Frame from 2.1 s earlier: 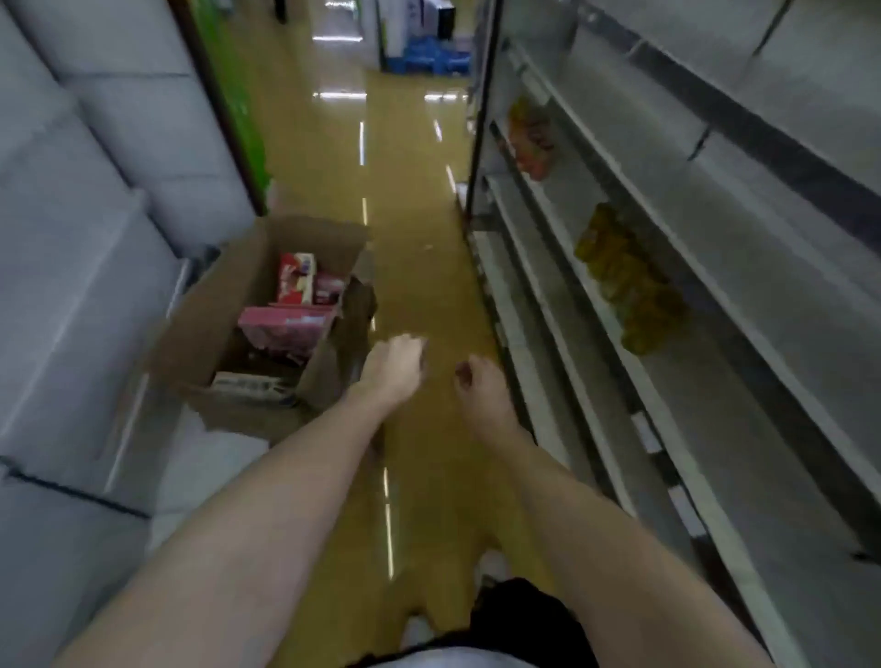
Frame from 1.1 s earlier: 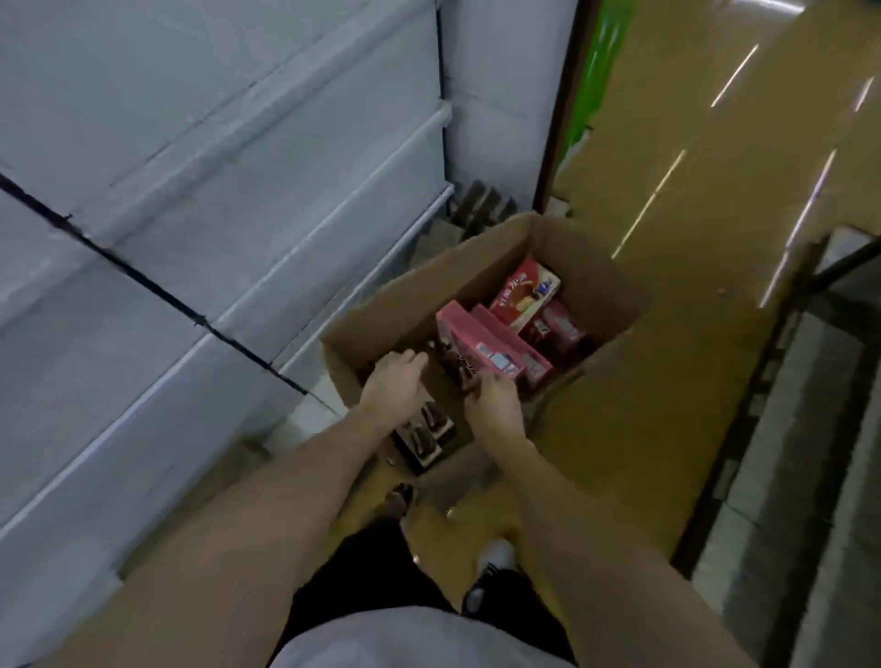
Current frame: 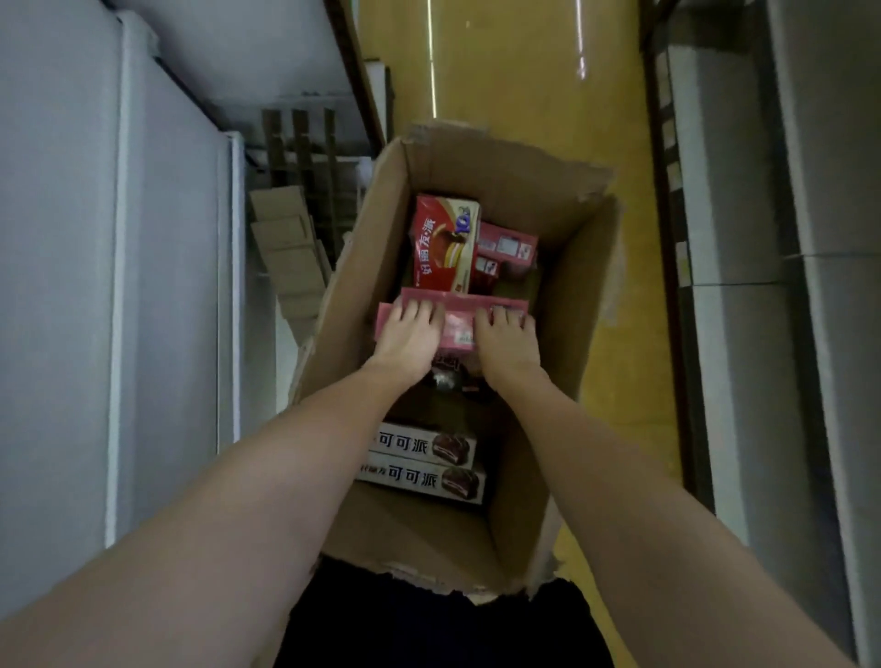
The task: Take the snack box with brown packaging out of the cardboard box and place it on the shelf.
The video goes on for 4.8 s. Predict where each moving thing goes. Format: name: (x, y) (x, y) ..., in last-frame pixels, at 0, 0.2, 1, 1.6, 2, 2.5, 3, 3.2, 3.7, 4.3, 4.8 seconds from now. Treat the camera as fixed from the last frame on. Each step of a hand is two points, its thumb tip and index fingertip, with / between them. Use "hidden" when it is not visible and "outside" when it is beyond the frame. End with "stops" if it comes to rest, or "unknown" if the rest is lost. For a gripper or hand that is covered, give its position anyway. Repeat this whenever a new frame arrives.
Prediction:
pink Orion pie box: (452, 328) (456, 303) outside hidden hidden hidden hidden hidden hidden hidden hidden
left hand: (421, 351)/(436, 298) (436, 329)/(455, 264) outside unknown
right hand: (480, 357)/(483, 311) (506, 344)/(506, 280) unknown

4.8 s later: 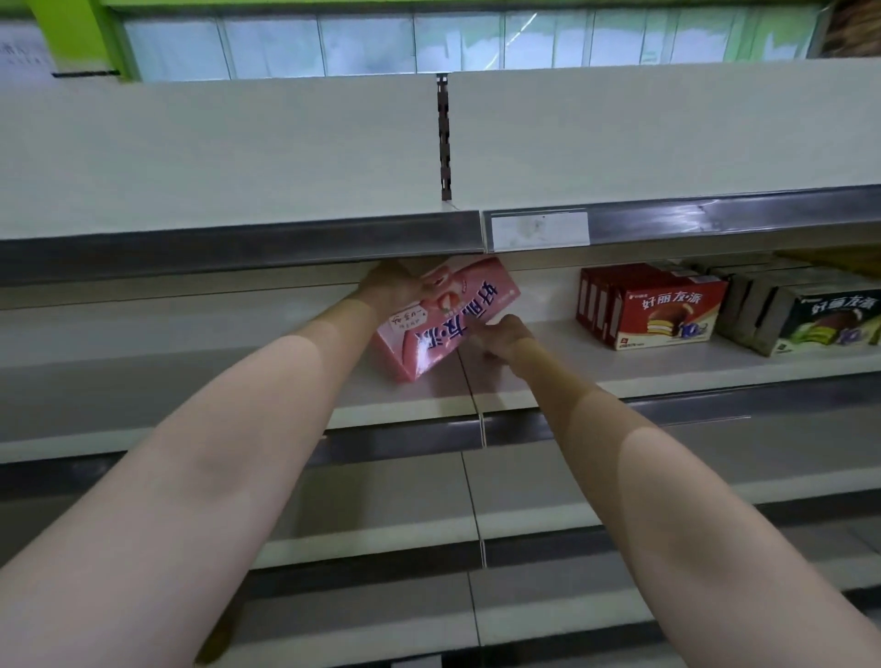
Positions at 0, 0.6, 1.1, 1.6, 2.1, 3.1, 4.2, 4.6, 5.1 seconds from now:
pink Orion pie box: (447, 317) (450, 351) (456, 338) (432, 323) (443, 325) (491, 305) hidden hidden hidden
left hand: (453, 289)/(419, 304) (429, 315)/(411, 316) (425, 326)/(445, 286) (420, 319)/(415, 282) (417, 334)/(402, 289) (450, 316)/(443, 275) unknown
right hand: (464, 314)/(479, 330) (458, 319)/(462, 335) (437, 300)/(449, 303) (415, 289)/(416, 276) (438, 302)/(427, 284) (520, 313)/(519, 267) unknown

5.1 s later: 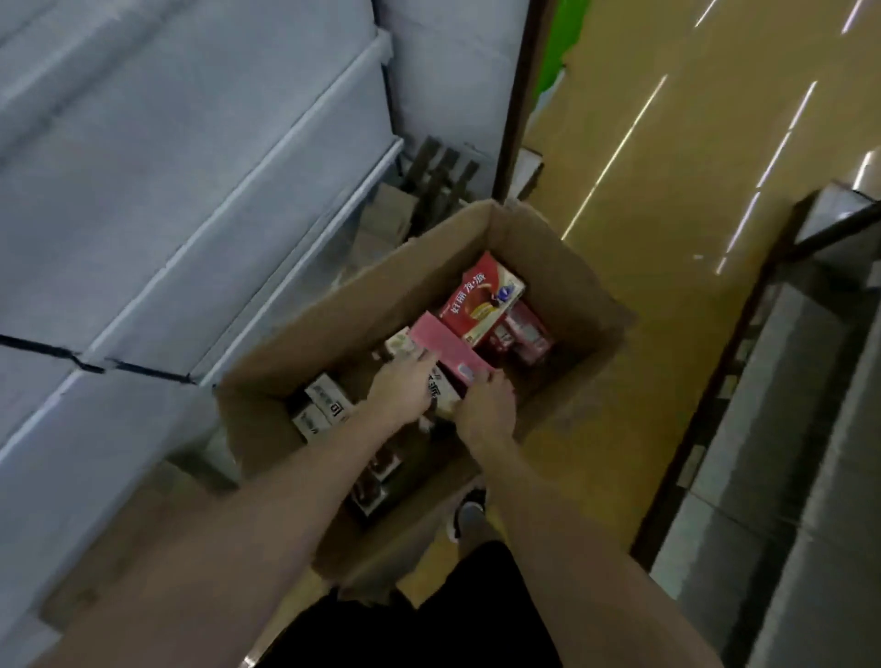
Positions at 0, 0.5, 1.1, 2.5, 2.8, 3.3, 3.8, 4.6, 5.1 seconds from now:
left hand: (422, 387)/(437, 353) (441, 356)/(457, 330) (426, 352)/(454, 313) unknown
right hand: (462, 400)/(479, 369) (462, 385)/(479, 352) (455, 383)/(479, 335) unknown

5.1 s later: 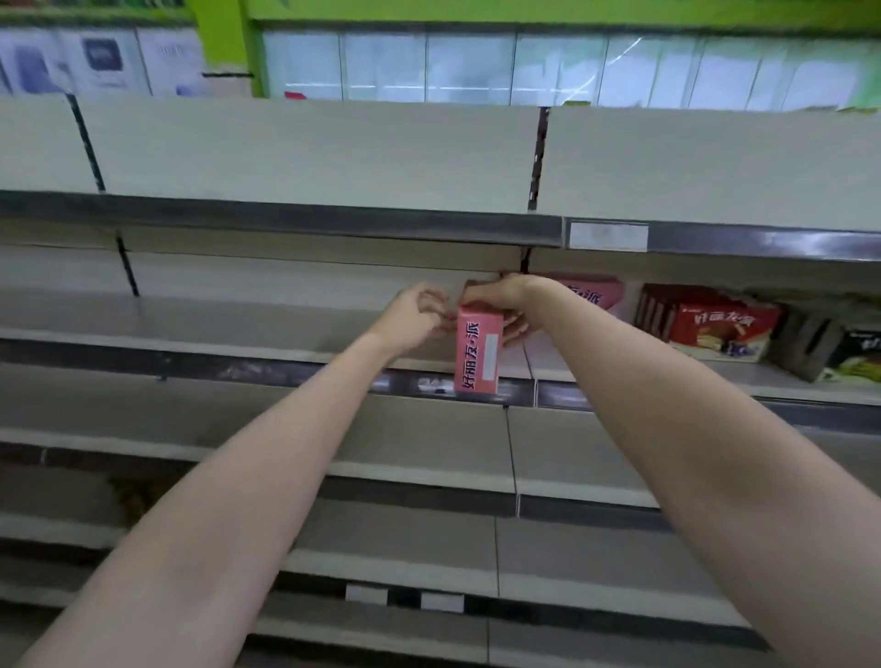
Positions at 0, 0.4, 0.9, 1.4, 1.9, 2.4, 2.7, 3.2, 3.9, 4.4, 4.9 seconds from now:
pink Orion pie box: (480, 347) (476, 343) (546, 336) (564, 326) (524, 311) (477, 312) (413, 327) (493, 444) (690, 506) (612, 334) (570, 316)
left hand: (435, 326)/(442, 306) (447, 316)/(448, 289) (510, 328)/(510, 297) (555, 321)/(552, 283) (534, 284)/(508, 295) (473, 285)/(454, 289) (414, 304)/(386, 305) (449, 397)/(414, 410) (545, 435)/(571, 352) (547, 322)/(565, 283) (535, 317)/(536, 284)
right hand: (458, 304)/(484, 320) (494, 323)/(490, 306) (546, 336)/(558, 301) (565, 333)/(567, 290) (535, 311)/(596, 300) (485, 330)/(472, 320) (426, 342)/(414, 334) (467, 417)/(481, 401) (616, 449)/(602, 401) (603, 337)/(618, 293) (579, 338)/(591, 293)

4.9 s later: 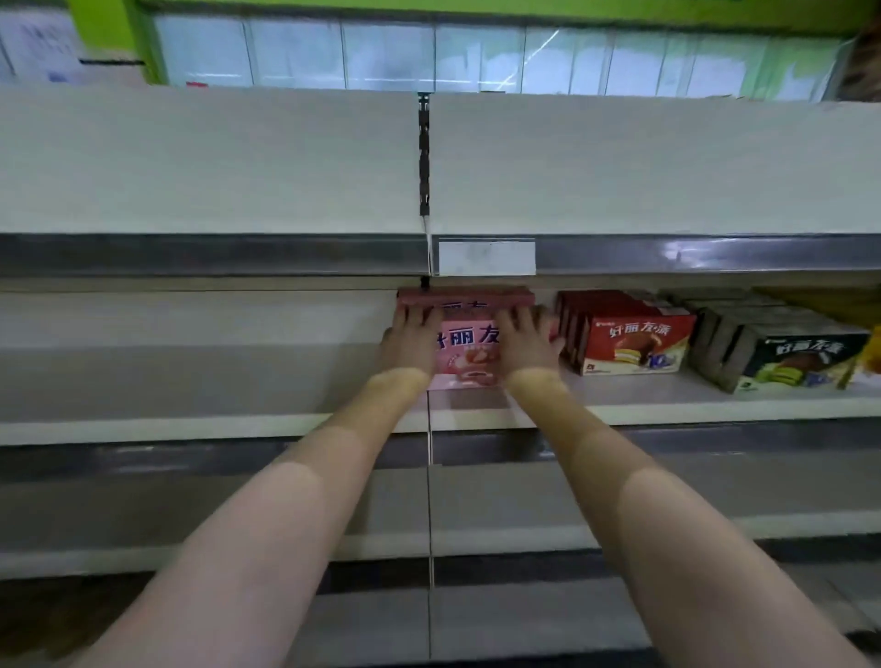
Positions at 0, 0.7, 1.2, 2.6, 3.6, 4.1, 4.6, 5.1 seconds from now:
pink Orion pie box: (468, 348) (462, 337) (503, 319) stops
left hand: (434, 345)/(434, 305) (418, 343)/(422, 295) (226, 572)/(229, 538) unknown
right hand: (488, 366)/(497, 311) (493, 343)/(496, 300) (295, 562)/(287, 539) unknown

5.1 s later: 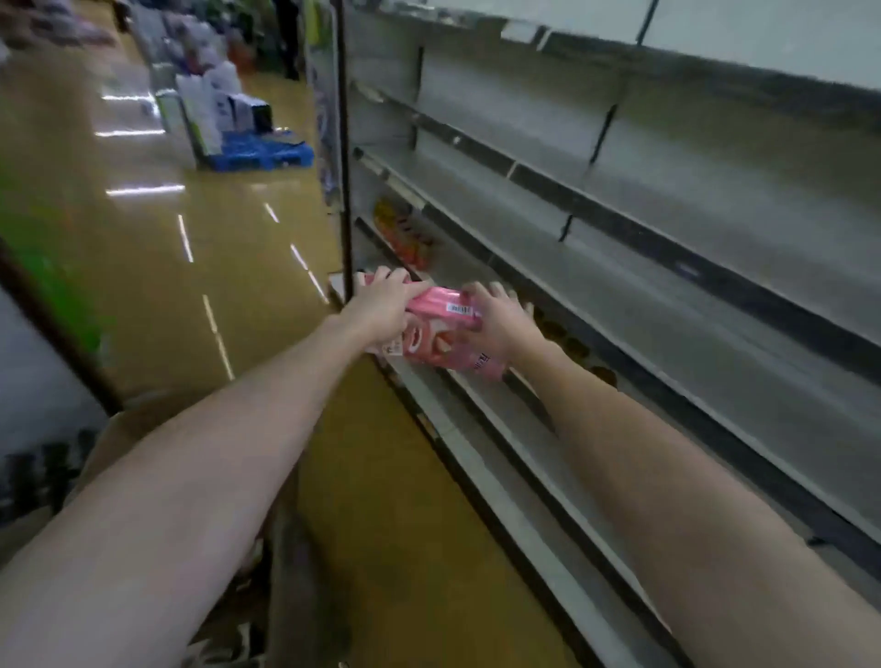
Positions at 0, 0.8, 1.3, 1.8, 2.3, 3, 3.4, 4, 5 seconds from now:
pink Orion pie box: (438, 331) outside outside outside outside outside outside outside outside
left hand: (422, 315)/(431, 277) outside outside outside outside outside outside outside outside
right hand: (448, 332)/(461, 289) outside outside outside outside outside outside outside outside

